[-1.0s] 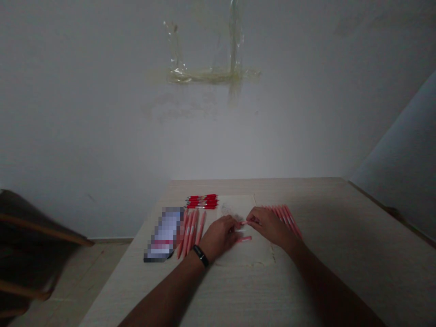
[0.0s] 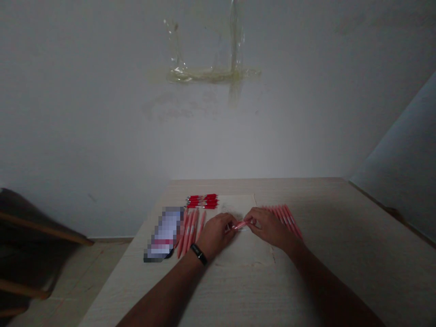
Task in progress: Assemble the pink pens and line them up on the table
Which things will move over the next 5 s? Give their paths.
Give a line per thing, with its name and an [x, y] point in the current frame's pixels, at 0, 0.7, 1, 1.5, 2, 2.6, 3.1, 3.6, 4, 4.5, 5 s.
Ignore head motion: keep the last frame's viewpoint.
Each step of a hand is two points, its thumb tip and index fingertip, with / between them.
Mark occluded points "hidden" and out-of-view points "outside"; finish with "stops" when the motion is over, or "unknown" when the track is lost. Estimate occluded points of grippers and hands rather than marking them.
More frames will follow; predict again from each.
pink pen barrel: [238, 228] [243, 237] [237, 239] stops
left hand: [234, 231]/[236, 229] [237, 240]/[240, 239] [236, 236]/[238, 234] [227, 226]/[231, 228] [222, 223]/[224, 224] [223, 226]/[227, 227] [223, 226]/[227, 228] [225, 227]/[229, 228] [224, 226]/[227, 227] [223, 223]/[225, 224] [222, 224]/[224, 225]
right hand: [251, 224]/[246, 223] [250, 230]/[248, 231] [249, 232]/[248, 232] [243, 226]/[244, 226] [243, 233]/[244, 234] [246, 223]/[247, 223] [249, 221]/[249, 223] [245, 225]/[246, 226] [244, 223]/[244, 222] [247, 217]/[247, 217] [250, 215]/[249, 215]

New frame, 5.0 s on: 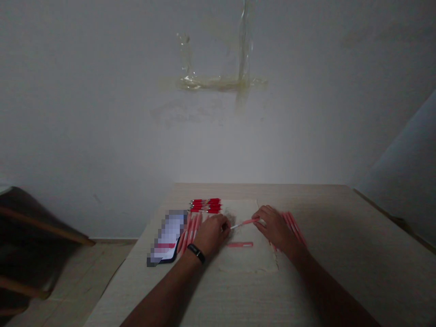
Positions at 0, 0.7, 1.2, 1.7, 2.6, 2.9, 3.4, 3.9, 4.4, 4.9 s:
pink pen: [249, 222] [250, 223] [244, 229] [245, 229] [258, 219] [257, 221] [246, 225] stops
pink pen barrel: [240, 244] [240, 244] [240, 244] [240, 244] [234, 221] [234, 221] [237, 226] hidden hidden hidden
white pen refill: [235, 227] [236, 229] hidden hidden [247, 219] [246, 219] hidden hidden hidden hidden
left hand: [226, 230]/[228, 230] [227, 232]/[229, 232] [239, 227]/[242, 225] [243, 230]/[239, 207] [234, 224]/[236, 222] [234, 224]/[236, 221] [235, 228]/[240, 228] stops
right hand: [255, 222]/[254, 221] [256, 223]/[256, 223] [246, 234]/[247, 234] [247, 233]/[245, 233] [263, 222]/[258, 222] [265, 223]/[259, 223] [254, 227]/[250, 226] [252, 226]/[252, 227] [253, 225]/[255, 227] [253, 227]/[256, 229]

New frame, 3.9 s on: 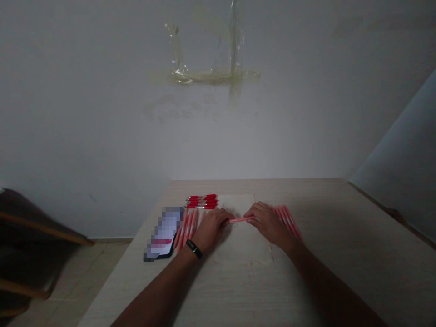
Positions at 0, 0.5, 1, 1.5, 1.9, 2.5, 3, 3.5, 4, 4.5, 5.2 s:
pink pen: [240, 219] [239, 219] [239, 220] [240, 220] [239, 220] [228, 215] [229, 217] [229, 215] [229, 215] [246, 215] [251, 215]
left hand: [231, 222]/[235, 222] [230, 221]/[235, 221] [231, 221]/[235, 221] [231, 221]/[236, 222] [232, 221]/[236, 221] [232, 218]/[229, 215] [234, 220]/[232, 218] [234, 218]/[232, 217] [235, 220]/[234, 218] [238, 223]/[235, 223] [235, 243]/[236, 221]
right hand: [246, 220]/[247, 221] [247, 219]/[249, 220] [247, 220]/[250, 222] [248, 217]/[252, 224] [248, 215]/[252, 227] [246, 220]/[243, 219] [246, 222]/[244, 222] [247, 221]/[244, 220] [244, 224]/[242, 221] [252, 210]/[249, 212] [252, 210]/[252, 215]

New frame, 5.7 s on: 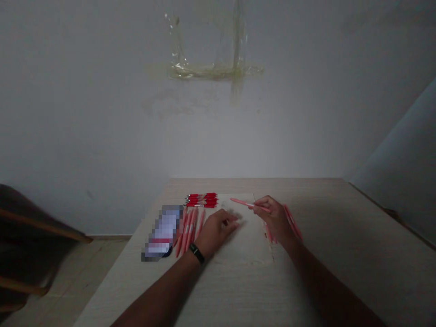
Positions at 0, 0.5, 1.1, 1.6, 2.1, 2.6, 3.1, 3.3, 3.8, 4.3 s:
pink pen: [251, 205] [229, 211] [230, 211] [230, 210] [232, 211] [239, 223] [243, 226] [258, 218] [299, 212] [300, 221]
left hand: [239, 225]/[239, 220] [226, 209]/[230, 213] [225, 209]/[230, 212] [227, 209]/[231, 211] [228, 209]/[232, 211] [233, 214]/[235, 211] [237, 217]/[240, 210] [236, 216]/[238, 210] [238, 218]/[239, 212] [238, 219]/[239, 215]
right hand: [254, 208]/[255, 208] [248, 216]/[244, 212] [248, 217]/[243, 216] [249, 216]/[245, 216] [246, 219]/[244, 216] [244, 227]/[244, 227] [244, 231]/[244, 231] [258, 219]/[259, 221] [301, 215]/[299, 214] [304, 220]/[300, 220]

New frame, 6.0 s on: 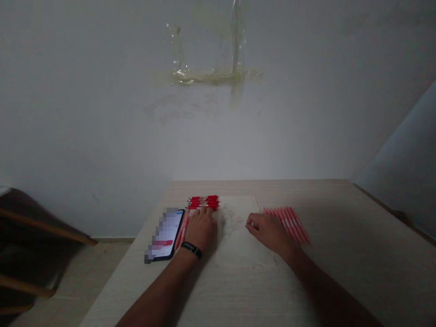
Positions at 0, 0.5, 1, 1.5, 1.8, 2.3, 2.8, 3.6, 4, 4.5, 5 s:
pink pen: [205, 217] [206, 212] [234, 225] [240, 221] [235, 217] [239, 226] stops
left hand: [212, 222]/[213, 214] [207, 221]/[212, 214] [235, 229]/[240, 216] [238, 226]/[236, 227] [231, 215]/[228, 216] [238, 229]/[237, 228] [238, 227]/[237, 232] [238, 226]/[239, 232] [239, 228]/[239, 229] stops

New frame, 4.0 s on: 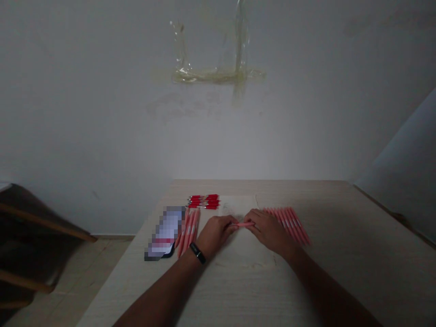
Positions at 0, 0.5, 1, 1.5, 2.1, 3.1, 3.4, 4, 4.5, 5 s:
pink pen: [243, 224] [242, 224] [240, 226] [241, 228] [252, 222] [253, 222] [249, 229] [251, 221] [255, 218] [259, 221]
pink pen barrel: hidden hidden hidden hidden [226, 218] [241, 241] stops
white pen refill: hidden hidden hidden hidden [240, 218] [243, 217] [241, 226] [240, 224] [240, 222] [243, 226]
left hand: [239, 227]/[239, 229] [239, 227]/[238, 227] [237, 229]/[239, 229] [235, 230]/[238, 227] [229, 221]/[231, 220] [240, 231]/[242, 227] [236, 227]/[239, 226] [232, 230]/[235, 228] [230, 228]/[233, 227] [230, 231]/[233, 231]
right hand: [245, 226]/[245, 227] [246, 225]/[246, 224] [246, 225]/[244, 228] [246, 231]/[246, 231] [258, 229]/[247, 224] [257, 227]/[248, 222] [254, 232]/[243, 229] [255, 224]/[250, 223] [260, 219]/[252, 219] [258, 222]/[257, 224]

